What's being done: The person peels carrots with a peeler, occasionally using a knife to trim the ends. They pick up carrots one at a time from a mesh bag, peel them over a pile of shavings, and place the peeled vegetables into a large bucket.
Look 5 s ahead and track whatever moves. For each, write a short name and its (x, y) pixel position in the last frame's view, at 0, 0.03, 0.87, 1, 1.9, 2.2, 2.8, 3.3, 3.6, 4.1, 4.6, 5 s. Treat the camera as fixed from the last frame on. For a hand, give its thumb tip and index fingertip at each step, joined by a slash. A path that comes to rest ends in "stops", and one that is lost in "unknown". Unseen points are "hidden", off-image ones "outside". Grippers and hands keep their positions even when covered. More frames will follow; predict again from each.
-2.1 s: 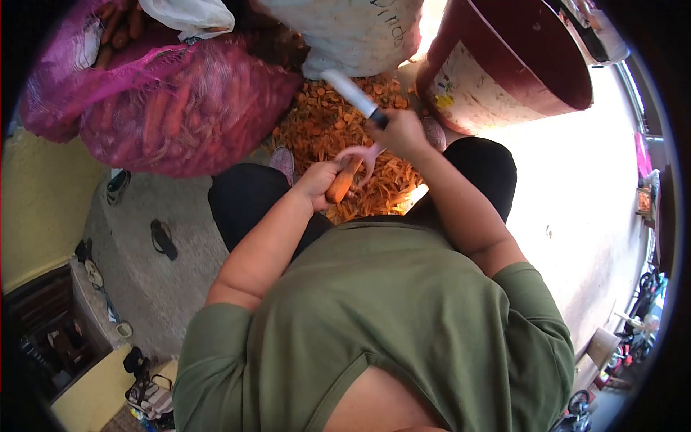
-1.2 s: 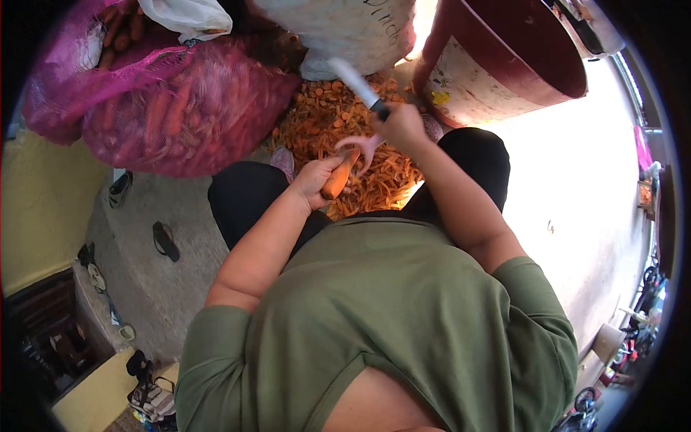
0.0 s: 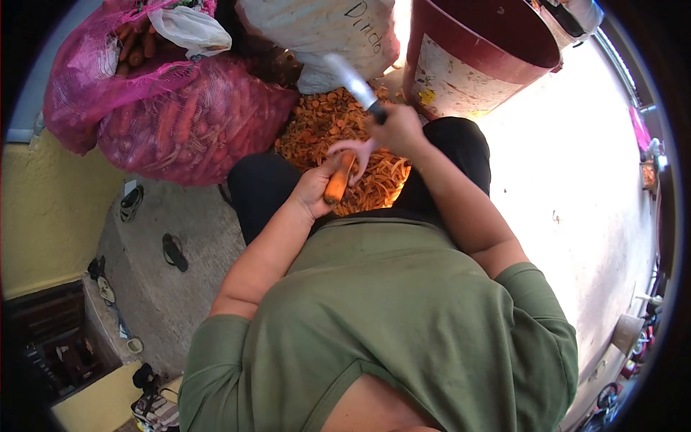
small carrot: (339, 178) (338, 180) (337, 180) (337, 179) (325, 143) (324, 143) (364, 147) (330, 133) (340, 146) (326, 138) (330, 141) (332, 140)
black-handled knife: (360, 90) (344, 102) (366, 90) (387, 77) (347, 127) (346, 135) (347, 131) (348, 127) (336, 131) (338, 130) (340, 134) (334, 131)
pink peeler: (355, 152) (349, 166) (364, 144) (372, 126) (363, 164) (366, 169) (361, 169) (357, 169) (352, 172) (358, 168) (366, 177) (363, 172)
left hand: (337, 156)/(352, 157) (336, 154)/(352, 155) (335, 158)/(347, 163) (335, 160)/(345, 164) (333, 147)/(327, 143) (333, 146)/(326, 145) (366, 157)/(362, 141) (327, 132)/(323, 132) (343, 157)/(344, 142) (336, 143)/(325, 140) (336, 149)/(325, 145) (341, 152)/(340, 156)
right hand: (367, 122)/(373, 121) (362, 129)/(367, 125) (381, 115)/(388, 115) (386, 110)/(394, 109) (357, 142)/(374, 139) (359, 148)/(373, 145) (361, 167)/(370, 165) (358, 145)/(371, 143) (352, 149)/(362, 144) (353, 147)/(368, 143) (363, 157)/(369, 147) (361, 153)/(367, 143)

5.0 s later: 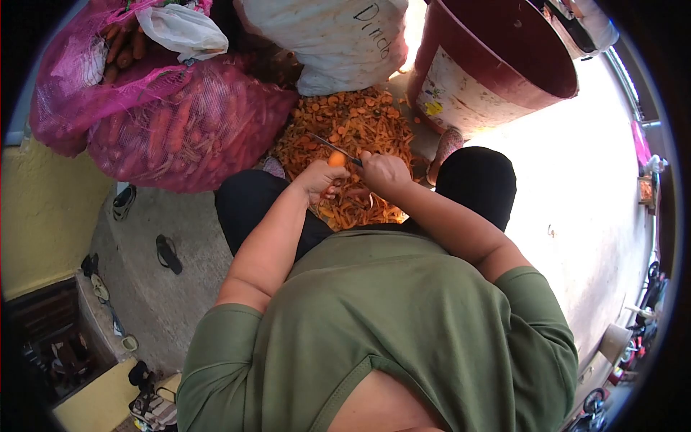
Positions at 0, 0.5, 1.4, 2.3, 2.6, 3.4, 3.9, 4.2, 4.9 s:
small carrot: (336, 162) (330, 164) (376, 61) hidden hidden hidden hidden hidden hidden
black-handled knife: (338, 151) (366, 147) (362, 171) (339, 160) (337, 158) (341, 160) (332, 153) (334, 154) (338, 158)
pink peeler: (367, 197) (375, 193) (378, 204) (354, 192) (353, 190) (350, 189) (348, 186) (349, 187) (353, 194)
open pink mesh bag of carrots: (90, 67) (90, 67) (90, 67) (90, 67) (90, 67) (109, 54) (112, 65) (110, 70) (101, 83)
left hand: (345, 176)/(343, 179) (330, 137)/(345, 146) (388, 72)/(391, 62) (151, 37)/(143, 18) (156, 39)/(157, 18) outside outside outside (138, 93)/(118, 86)
right hand: (365, 176)/(373, 166) (384, 169)/(388, 169) (373, 182)/(383, 180) (348, 169)/(360, 170) (347, 170)/(359, 170) (346, 169)/(358, 171) (343, 163)/(355, 167) (347, 165)/(358, 167) (349, 170)/(361, 170)

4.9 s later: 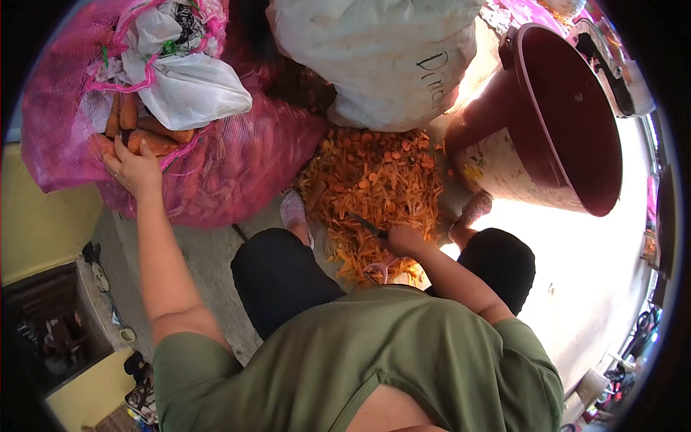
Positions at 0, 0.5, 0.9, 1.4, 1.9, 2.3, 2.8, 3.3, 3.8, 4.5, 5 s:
large carrot: (108, 147) (113, 164) (326, 249) (351, 264) (359, 302) (356, 283) (359, 276) (360, 274) (365, 280) (364, 273) (364, 273)
black-handled knife: (370, 227) (375, 223) (376, 213) (427, 205) (403, 187) (367, 231) (422, 183) (464, 166) (440, 159) (478, 156) (451, 155)
pink peeler: (380, 269) (382, 265) (385, 284) (397, 261) (394, 258) (368, 299) (401, 242) (437, 213) (419, 209) (447, 202) (432, 208)
left hand: (140, 138)/(113, 130) (117, 198)/(110, 190) (279, 234)/(274, 222) (342, 235)/(365, 239) (363, 276)/(379, 282) (351, 265)/(366, 271) (354, 262)/(370, 260) (353, 262)/(370, 264) (361, 270)/(376, 260) (357, 262)/(373, 269) (359, 262)/(372, 263)
right hand: (381, 244)/(391, 243) (381, 241)/(395, 239) (380, 251)/(377, 246) (409, 240)/(415, 247) (405, 234)/(414, 228) (381, 276)/(390, 260) (420, 226)/(428, 216) (457, 198)/(464, 198) (441, 195)/(448, 194) (462, 189)/(468, 188) (456, 188)/(462, 185)

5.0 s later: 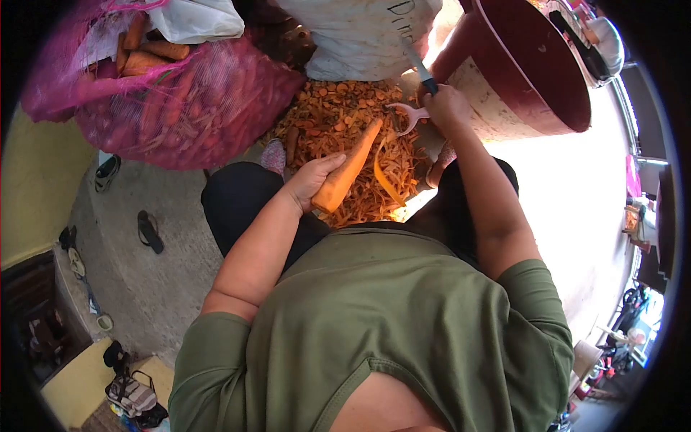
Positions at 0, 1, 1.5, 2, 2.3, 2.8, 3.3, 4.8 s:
black-handled knife: (420, 67) (424, 62) (445, 62) (422, 63) (346, 110) (350, 103) (390, 83) (440, 66)
pink peeler: (408, 117) (405, 110) (416, 106) (408, 112) (355, 178) (355, 172) (372, 136) (419, 111)
right hand: (428, 94)/(434, 95) (423, 95)/(431, 97) (431, 91)/(437, 96) (424, 92)/(432, 98) (367, 142)/(374, 134) (368, 136)/(375, 132) (392, 110)/(397, 112) (429, 91)/(436, 100)

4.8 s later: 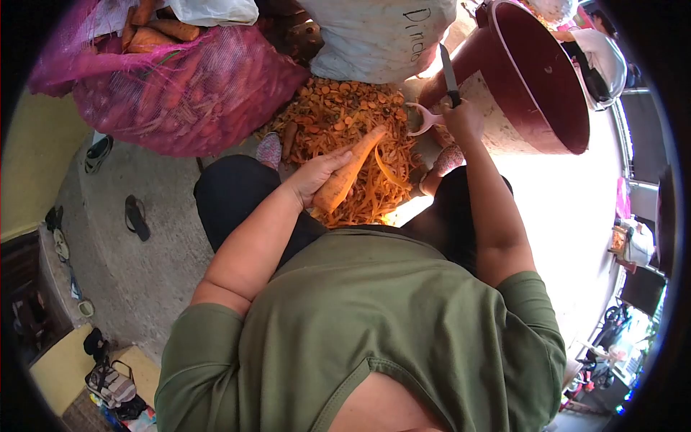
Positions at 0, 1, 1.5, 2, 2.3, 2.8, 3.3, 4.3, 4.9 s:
black-handled knife: (450, 77) (415, 88) (376, 96) (449, 85) (340, 115) (344, 115) (355, 101) (379, 94) (342, 128)
pink peeler: (424, 119) (396, 134) (372, 157) (421, 124) (345, 189) (349, 190) (354, 176) (366, 164) (348, 194)
right hand: (437, 101)/(443, 110) (415, 115)/(420, 114) (384, 128)/(390, 128) (436, 111)/(443, 117) (357, 149)/(365, 143) (361, 152)/(370, 148) (367, 140)/(372, 134) (381, 129)/(385, 127) (360, 160)/(363, 150)

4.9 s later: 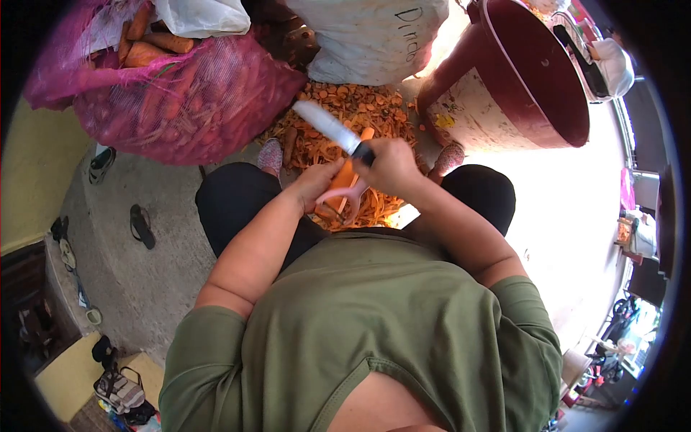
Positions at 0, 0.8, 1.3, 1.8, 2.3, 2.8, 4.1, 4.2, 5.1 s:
large carrot: (344, 175) (346, 178) (346, 168) (332, 136) (345, 123) (358, 128) (362, 129) (362, 130) (369, 115)
black-handled knife: (337, 133) (435, 76) (423, 71) (370, 99) (369, 110) (369, 113) (413, 65) (416, 62) (389, 77)
pink peeler: (345, 198) (409, 118) (408, 117) (373, 144) (384, 159) (379, 166) (402, 106) (393, 106) (380, 128)
left hand: (343, 159)/(354, 170) (343, 160)/(354, 175) (350, 155)/(355, 161) (351, 121)/(341, 123) (353, 127)/(341, 120) (359, 137)/(350, 124) (367, 137)/(359, 128) (365, 138)/(357, 130) (373, 94)/(376, 91)
right hand: (356, 164)/(359, 154) (427, 101)/(433, 104) (423, 93)/(436, 104) (383, 122)/(395, 121) (386, 129)/(396, 132) (386, 134)/(393, 134) (412, 88)/(420, 90) (412, 85)/(420, 88) (385, 107)/(379, 98)

